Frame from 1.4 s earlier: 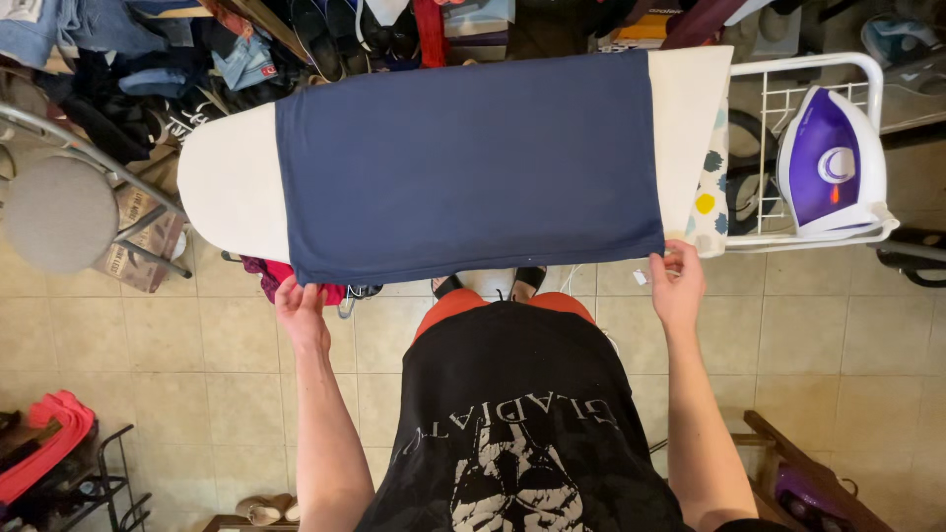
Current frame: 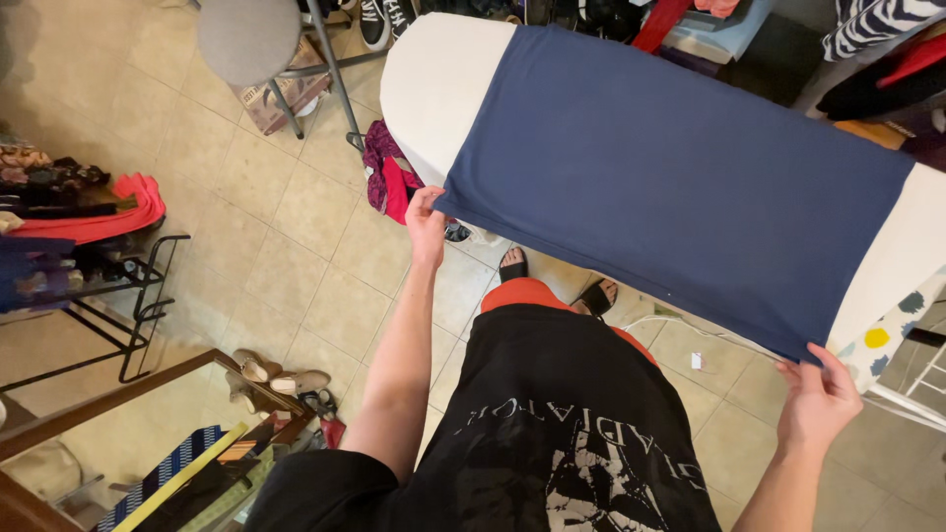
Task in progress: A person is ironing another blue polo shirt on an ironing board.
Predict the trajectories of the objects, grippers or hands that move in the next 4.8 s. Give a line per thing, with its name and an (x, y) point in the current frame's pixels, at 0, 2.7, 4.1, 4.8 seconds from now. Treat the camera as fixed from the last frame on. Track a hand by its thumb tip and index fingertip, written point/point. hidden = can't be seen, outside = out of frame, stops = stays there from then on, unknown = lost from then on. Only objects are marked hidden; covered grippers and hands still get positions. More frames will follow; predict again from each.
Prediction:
navy blue polo shirt: (673, 174) (680, 234) (665, 171) (668, 164)
left hand: (449, 207)/(444, 199) (285, 213)/(270, 217) (510, 14)/(498, 44) (473, 2)/(459, 11)
right hand: (807, 372)/(810, 357) outside (887, 294)/(884, 296) outside

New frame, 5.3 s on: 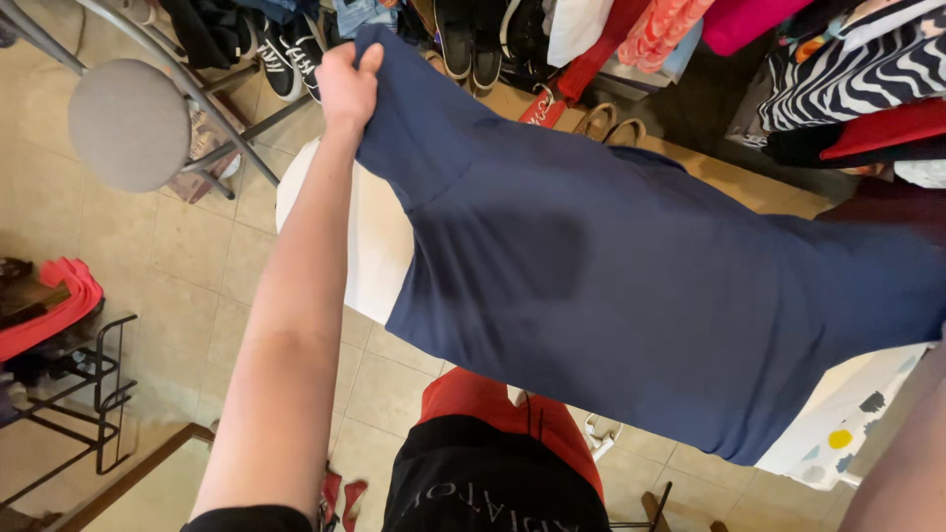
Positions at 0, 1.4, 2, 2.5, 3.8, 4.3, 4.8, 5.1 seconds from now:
navy blue polo shirt: (621, 273) (594, 271) (586, 278) (589, 293) (600, 285) (605, 290) (598, 276) (598, 274)
left hand: (384, 46)/(356, 77) (415, 327)/(384, 334) (389, 339)/(386, 343) (371, 365)/(369, 379) (353, 192)/(346, 221) (349, 240)/(346, 250) (407, 304)/(399, 303) (409, 326)/(393, 326)
right hand: (935, 290)/(942, 267) (726, 452)/(732, 449) (724, 464)/(719, 472) (727, 495)/(724, 492) (895, 337)/(890, 357) (848, 393)/(843, 391) (766, 421)/(774, 423) (849, 457)/(848, 455)

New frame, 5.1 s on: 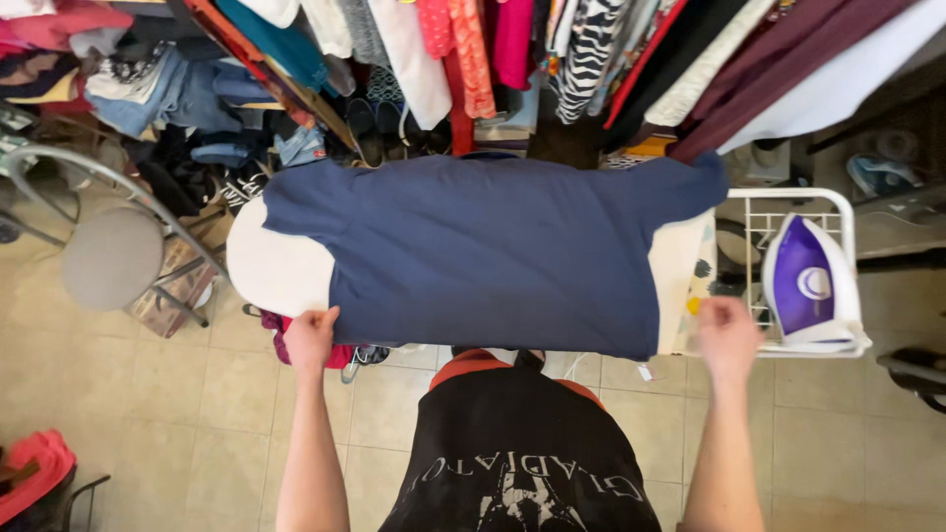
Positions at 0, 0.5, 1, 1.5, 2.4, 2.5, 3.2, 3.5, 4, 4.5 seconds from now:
navy blue polo shirt: (492, 248) (491, 252) (491, 252) (493, 249) (481, 249) (484, 248) (485, 246) (511, 233) (521, 251) (510, 252)
purple and white steam iron: (810, 284) (812, 279) (843, 302) (722, 373) (604, 315) (596, 310) (595, 285) (593, 274) (608, 279) (611, 276)
left hand: (341, 312)/(331, 321) (383, 398)/(389, 406) (400, 430)/(405, 440) (360, 346)/(345, 343) (355, 342)/(349, 354) (356, 341)/(349, 353) (329, 299)/(329, 307) (484, 200)/(488, 200) (623, 183)/(627, 179) (612, 187)/(617, 179)
right hand: (709, 310)/(711, 311) (823, 274)/(857, 269) (862, 306)/(881, 299) (737, 383)/(747, 350) (608, 301)/(628, 285) (598, 299)/(616, 280) (598, 264)/(620, 252) (600, 258)/(618, 246) (610, 271)/(619, 252) (616, 268)/(622, 251)

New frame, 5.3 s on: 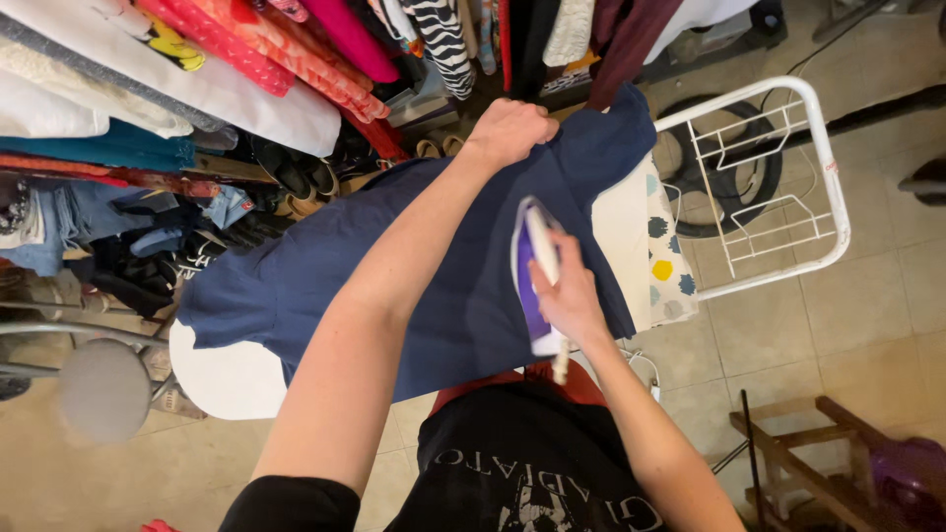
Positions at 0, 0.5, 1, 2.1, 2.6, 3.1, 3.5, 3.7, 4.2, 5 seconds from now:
navy blue polo shirt: (455, 269) (455, 263) (455, 263) (440, 266) (437, 269) (428, 275) (436, 270) (441, 273) (442, 278) (435, 284)
purple and white steam iron: (540, 278) (510, 269) (500, 258) (464, 265) (460, 279) (474, 331) (492, 352) (508, 340) (556, 340) (574, 353)
left hand: (550, 146)/(541, 150) (412, 250)/(415, 262) (335, 410)/(341, 416) (332, 415)/(334, 426) (332, 415)/(334, 426) (332, 414)/(333, 425) (334, 413)/(334, 423) stops
right hand: (537, 273)/(545, 244) (504, 264)/(509, 234) (495, 245)/(501, 217) (447, 251)/(446, 220) (447, 272)/(436, 236) (460, 330)/(436, 302) (480, 353)/(457, 319) (502, 342)/(488, 299) (558, 335)/(568, 294) (575, 349)/(583, 309)

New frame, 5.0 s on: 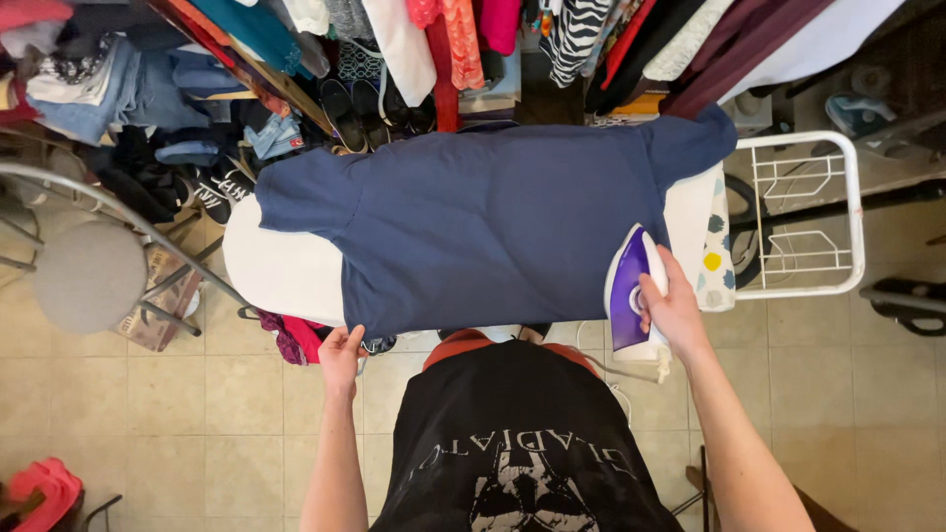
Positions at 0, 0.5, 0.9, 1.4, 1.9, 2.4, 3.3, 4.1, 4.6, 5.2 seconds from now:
navy blue polo shirt: (503, 226) (501, 233) (502, 238) (488, 248) (481, 248) (484, 228) (472, 226) (451, 223) (449, 232) (446, 234)
purple and white steam iron: (637, 296) (636, 273) (617, 228) (601, 230) (591, 241) (560, 276) (530, 300) (537, 311) (548, 303) (528, 320)
left hand: (362, 332)/(360, 336) (359, 334)/(362, 338) (372, 344)/(372, 348) (393, 408)/(400, 403) (377, 361)/(360, 360) (364, 332)/(362, 334) (370, 329)/(364, 331) stops
right hand: (643, 288)/(652, 260) (638, 256)/(641, 227) (621, 200)/(633, 178) (599, 208)/(600, 178) (588, 219)/(593, 192) (559, 274)/(541, 243) (531, 309)/(516, 271) (545, 309)/(534, 273) (549, 303)/(534, 271) (523, 349)/(492, 336)

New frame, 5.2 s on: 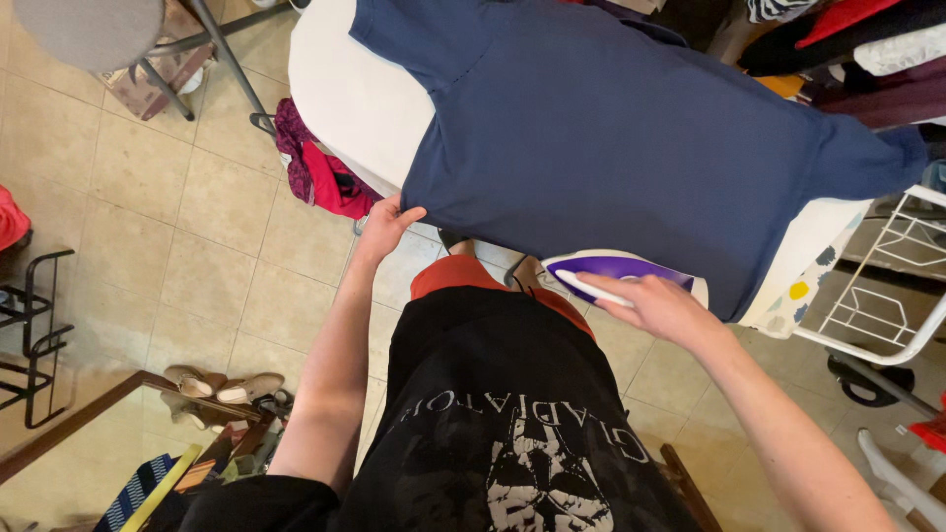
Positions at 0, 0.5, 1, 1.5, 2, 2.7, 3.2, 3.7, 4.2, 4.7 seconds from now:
navy blue polo shirt: (606, 155) (614, 148) (604, 163) (604, 169) (620, 183) (622, 195) (622, 195) (612, 178) (578, 151) (560, 118)
purple and white steam iron: (627, 284) (651, 259) (655, 209) (660, 185) (658, 185) (645, 187) (616, 238) (605, 262) (585, 219) (557, 175)
left hand: (432, 217)/(427, 215) (435, 214)/(429, 214) (429, 212)/(423, 208) (429, 210)/(424, 209) (412, 210)/(412, 209) (410, 304)/(417, 306) (426, 250)/(403, 236) (413, 202)/(411, 203) (440, 136)/(427, 128) (446, 81)/(438, 91)
right hand: (607, 309)/(578, 282) (656, 260)/(653, 214) (646, 202)/(641, 166) (666, 163)/(670, 134) (660, 163)/(665, 134) (661, 150)/(673, 129) (604, 228)/(589, 199) (592, 252)/(574, 221) (580, 214)/(565, 181) (547, 176)/(533, 148)

